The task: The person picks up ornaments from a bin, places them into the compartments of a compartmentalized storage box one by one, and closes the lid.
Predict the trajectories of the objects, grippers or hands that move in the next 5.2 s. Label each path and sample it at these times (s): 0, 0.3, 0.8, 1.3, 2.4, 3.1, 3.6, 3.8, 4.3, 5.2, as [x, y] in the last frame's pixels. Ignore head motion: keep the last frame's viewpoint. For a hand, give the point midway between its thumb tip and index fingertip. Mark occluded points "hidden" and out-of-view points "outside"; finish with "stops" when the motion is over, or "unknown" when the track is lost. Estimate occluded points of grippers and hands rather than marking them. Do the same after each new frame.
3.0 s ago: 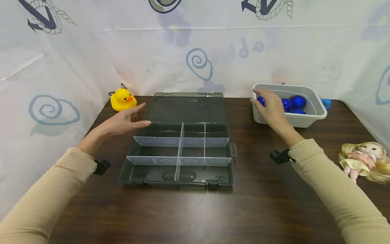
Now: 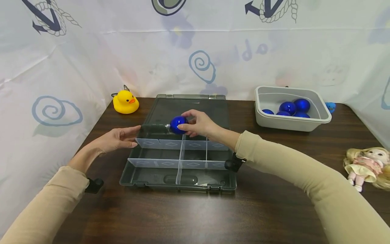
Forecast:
shiny blue ball ornament: [179, 125] [166, 136] stops
glittery blue ball ornament: [268, 112] [268, 112] [268, 112] [268, 112] [266, 111] [273, 95] [229, 103] [214, 113] [197, 131] [195, 136]
right hand: [176, 122] [177, 128] [194, 109] [256, 97] [260, 111] [270, 89] [230, 99] [214, 109] [198, 128] [257, 96]

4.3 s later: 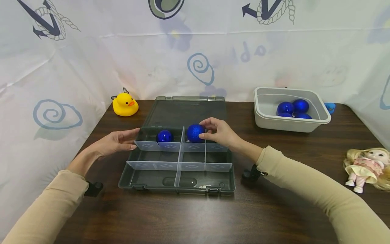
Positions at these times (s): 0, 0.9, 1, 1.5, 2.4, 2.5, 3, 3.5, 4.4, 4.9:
shiny blue ball ornament: [285, 108] [285, 108] [285, 108] [285, 108] [277, 108] [277, 107] [276, 92] [234, 114] [217, 138] [217, 138]
right hand: [196, 131] [255, 97] [266, 96] [283, 100] [273, 102] [273, 101] [273, 89] [233, 113] [218, 135] [249, 104]

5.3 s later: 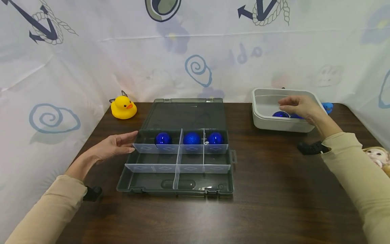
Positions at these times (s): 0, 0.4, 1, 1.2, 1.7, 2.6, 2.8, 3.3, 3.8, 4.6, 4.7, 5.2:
shiny blue ball ornament: [280, 115] [277, 115] [274, 115] [274, 114] [276, 108] [200, 128] [186, 139] [169, 147] [162, 157] stops
right hand: [273, 105] [273, 112] [269, 114] [270, 113] [272, 104] [199, 125] [184, 135] [167, 145] [170, 145] [257, 93] [270, 92] [291, 95]

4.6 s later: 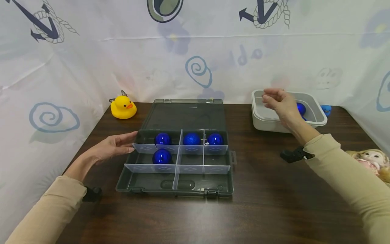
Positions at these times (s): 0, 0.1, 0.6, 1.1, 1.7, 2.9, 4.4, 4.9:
matte blue ball ornament: [300, 109] [300, 109] [300, 109] [293, 110] [288, 110] [239, 105] [191, 157] [189, 159]
right hand: [257, 95] [270, 94] [291, 97] [291, 100] [285, 105] [237, 102] [189, 154] [196, 141]

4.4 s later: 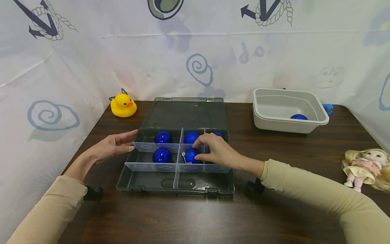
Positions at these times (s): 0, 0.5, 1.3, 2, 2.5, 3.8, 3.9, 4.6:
glittery blue ball ornament: [299, 117] [299, 117] [299, 117] [296, 117] [291, 116] [238, 128] [233, 134] [219, 153]
right hand: [189, 153] [197, 140] [286, 101] [292, 113] [287, 116] [236, 125] [231, 131] [216, 149]

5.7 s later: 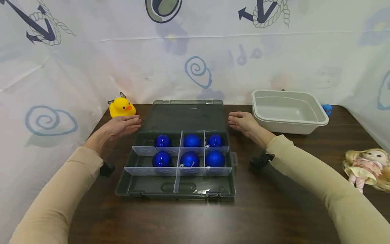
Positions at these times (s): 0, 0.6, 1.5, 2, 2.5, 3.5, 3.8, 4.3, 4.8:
gray compartment storage box with hinged lid: [180, 153] [181, 154] [181, 144] [182, 131] [184, 135] stops
left hand: [134, 119] [139, 116] [132, 103] [130, 104] [130, 124] [144, 131] [190, 133] [212, 143] [213, 145]
right hand: [225, 116] [220, 114] [222, 100] [224, 100] [227, 118] [226, 131] [225, 131] [234, 135] [232, 161]

